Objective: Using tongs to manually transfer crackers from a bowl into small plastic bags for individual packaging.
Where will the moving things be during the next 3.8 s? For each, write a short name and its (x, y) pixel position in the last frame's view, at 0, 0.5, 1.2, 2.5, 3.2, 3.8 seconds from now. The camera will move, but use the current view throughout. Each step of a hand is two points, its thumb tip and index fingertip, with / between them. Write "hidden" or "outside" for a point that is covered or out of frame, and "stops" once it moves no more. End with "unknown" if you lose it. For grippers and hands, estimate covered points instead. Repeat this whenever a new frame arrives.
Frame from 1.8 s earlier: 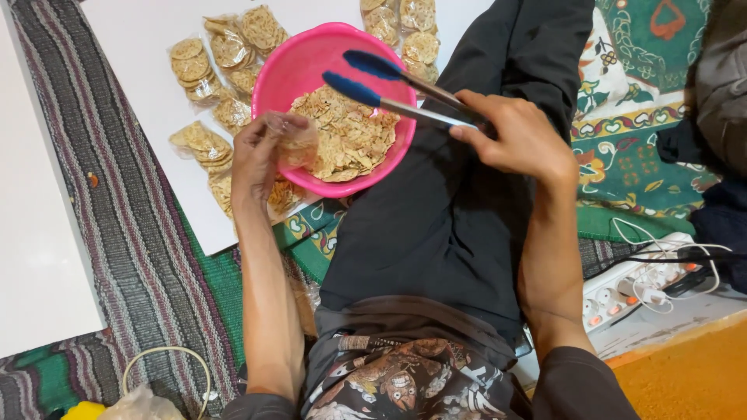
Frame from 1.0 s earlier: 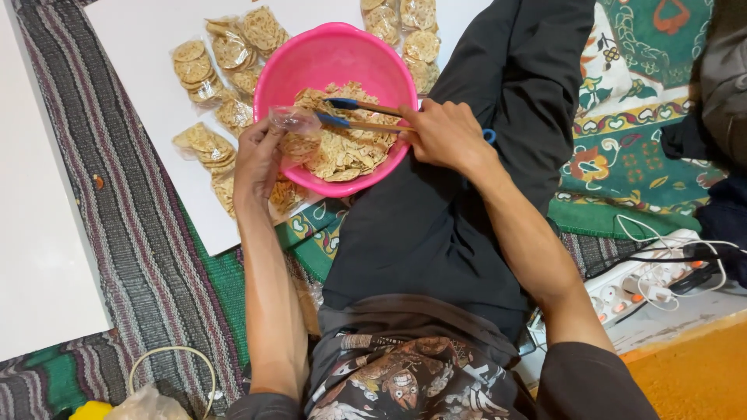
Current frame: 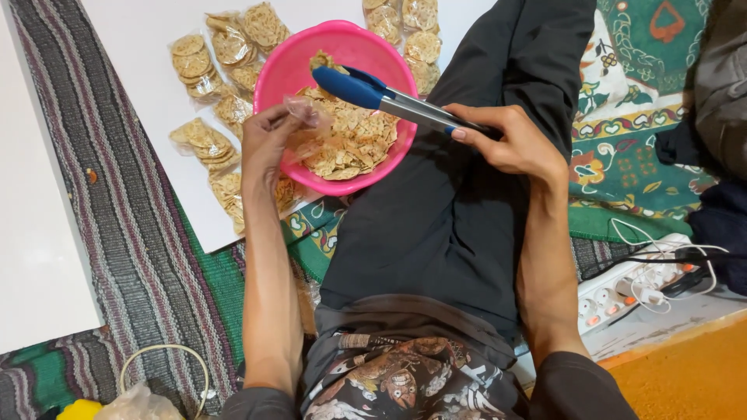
metal tongs with blue tips: (403, 105) (403, 119) (426, 132) (380, 122) stops
small clear plastic bag of crackers: (305, 128) (311, 131) (325, 145) (364, 126) (388, 126) (384, 130)
left hand: (305, 109)/(298, 102) (309, 100)/(313, 103) (344, 141)/(349, 116) (356, 100)/(370, 106) (389, 130)/(379, 97) (376, 123)/(380, 108)
right hand: (455, 137)/(449, 110) (453, 145)/(442, 116) (452, 144)/(439, 123) (360, 136)/(363, 95) (385, 116)/(388, 106) (397, 132)/(399, 111)

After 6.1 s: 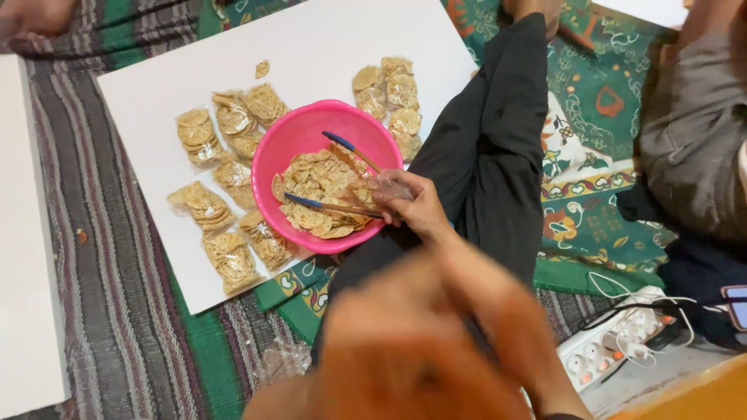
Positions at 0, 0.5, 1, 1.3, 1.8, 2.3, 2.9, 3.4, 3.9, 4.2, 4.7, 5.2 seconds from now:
metal tongs with blue tips: (364, 188) (364, 188) (364, 188) (364, 188) (364, 188) (364, 188) (378, 182) (368, 196) (385, 175) (385, 168) (377, 186) (368, 196)
small clear plastic bag of crackers: (373, 194) (362, 202) (354, 203) (353, 210) (287, 195) (276, 198) (273, 197) (277, 189) (276, 182) (281, 184) stops
left hand: (504, 388)/(508, 392) (368, 228)/(355, 189) (357, 219)/(348, 196) (352, 224)/(353, 200) (298, 196)/(282, 178) (282, 200)/(264, 185) (280, 196)/(276, 188) (284, 189)/(285, 181) (283, 175)/(285, 177) (299, 181)/(288, 179) (279, 182)/(281, 175) (286, 182)/(281, 176)
right hand: (375, 197)/(376, 181) (370, 204)/(370, 188) (380, 199)/(384, 195) (368, 215)/(370, 196) (393, 247)/(387, 234) (356, 241)/(364, 221) (389, 215)/(395, 166) (385, 222)/(380, 188) (415, 202)/(411, 177) (422, 203)/(422, 171) (400, 208)/(394, 188) (387, 218)/(383, 191)

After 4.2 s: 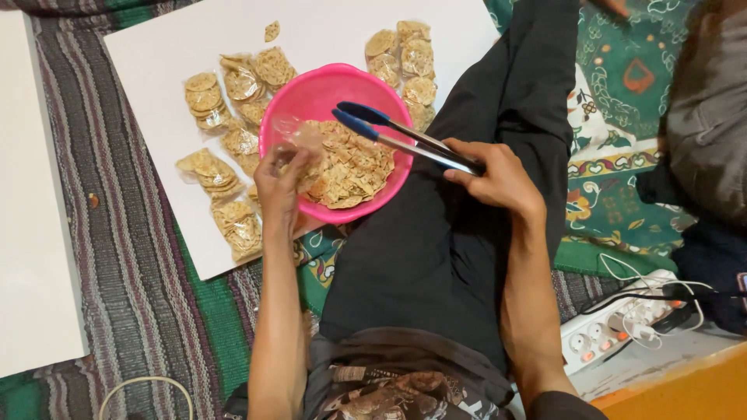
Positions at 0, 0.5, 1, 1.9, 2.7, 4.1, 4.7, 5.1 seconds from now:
metal tongs with blue tips: (409, 140) (399, 160) (388, 169) (423, 158) (422, 162) (436, 178) (439, 177) (429, 165)
small clear plastic bag of crackers: (300, 153) (300, 153) (301, 157) (309, 149) (313, 154) (329, 170) (325, 170) (305, 155)
left hand: (319, 150)/(307, 147) (297, 150)/(300, 143) (305, 151)/(300, 145) (317, 139)/(310, 138) (328, 142)/(319, 140) (348, 170)/(343, 161) (325, 143)/(338, 136) (287, 137)/(290, 135)
right hand: (447, 178)/(449, 144) (422, 184)/(417, 161) (407, 194)/(405, 165) (460, 195)/(453, 156) (459, 200)/(454, 163) (479, 214)/(473, 178) (481, 218)/(477, 174) (454, 200)/(455, 159)

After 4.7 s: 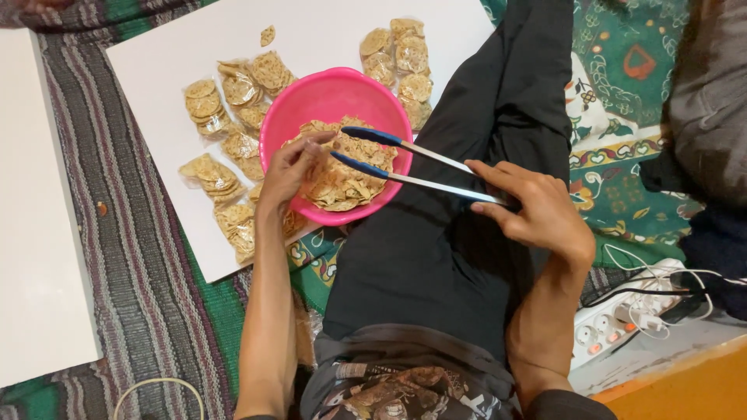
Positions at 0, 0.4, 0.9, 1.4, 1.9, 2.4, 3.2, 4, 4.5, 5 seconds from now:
metal tongs with blue tips: (432, 171) (423, 159) (382, 153) (383, 160) (412, 149) (419, 182) (416, 163) (407, 165) (407, 167) (411, 183)
small clear plastic bag of crackers: (320, 169) (299, 155) (291, 164) (293, 159) (302, 154) (327, 159) (318, 167) (296, 171) (302, 172) (323, 177)
left hand: (318, 142)/(331, 135) (280, 137)/(284, 136) (271, 163)/(274, 157) (286, 144)/(275, 127) (287, 140)/(287, 132) (329, 145)/(325, 141) (304, 150)/(301, 148) (272, 157)/(263, 149) (290, 157)/(291, 148) (313, 145)/(319, 146)
right hand: (477, 211)/(471, 166) (450, 194)/(450, 153) (400, 179)/(399, 147) (407, 181)/(403, 163) (459, 184)/(450, 151) (460, 210)/(446, 180) (461, 205)/(455, 162) (425, 195)/(431, 157) (443, 192)/(433, 171) (461, 218)/(449, 183)

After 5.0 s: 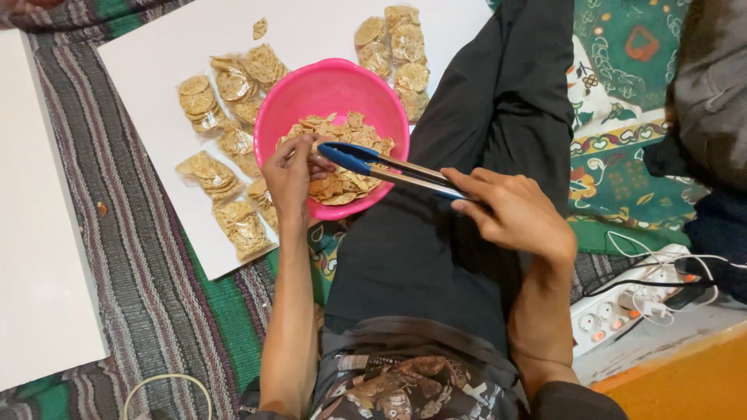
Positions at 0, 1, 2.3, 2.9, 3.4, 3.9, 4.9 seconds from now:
metal tongs with blue tips: (406, 174) (372, 128) (377, 155) (372, 149) (393, 141) (391, 164) (394, 148)
small clear plastic bag of crackers: (319, 170) (285, 166) (284, 165) (284, 164) (295, 156) (314, 165) (296, 156)
left hand: (307, 138)/(313, 139) (249, 151)/(256, 153) (247, 149)/(256, 150) (252, 149)/(257, 148) (272, 130)/(274, 132) (302, 133)/(310, 135) (277, 146)/(271, 133)
right hand: (458, 207)/(445, 172) (388, 149)/(385, 118) (399, 175)/(393, 149) (397, 166)/(392, 148) (444, 172)/(434, 141) (439, 191)/(422, 159) (417, 175)/(412, 140)

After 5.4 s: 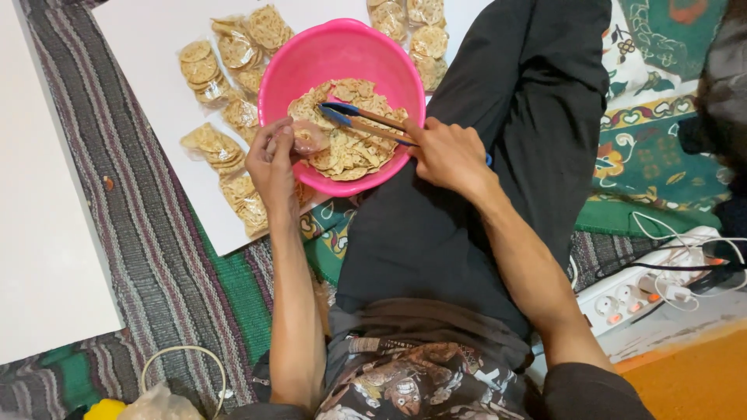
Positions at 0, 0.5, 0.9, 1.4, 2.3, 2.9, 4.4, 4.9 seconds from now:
metal tongs with blue tips: (391, 129) (400, 124) (392, 141) (410, 125) (390, 130) (398, 138) (386, 115) (396, 100)
small clear plastic bag of crackers: (308, 139) (311, 134) (310, 150) (303, 138) (302, 140) (315, 149) (348, 129) (366, 132)
left hand: (287, 128)/(285, 119) (286, 117)/(292, 117) (281, 116)/(294, 111) (260, 122)/(269, 123) (260, 124)/(271, 122) (286, 116)/(295, 115) (342, 162)/(321, 129) (352, 135)/(355, 134)
right hand: (417, 153)/(410, 131) (456, 157)/(439, 123) (448, 175)/(433, 136) (444, 158)/(437, 123) (423, 152)/(415, 132) (463, 174)/(445, 136) (426, 167)/(432, 108) (427, 154)/(434, 109)

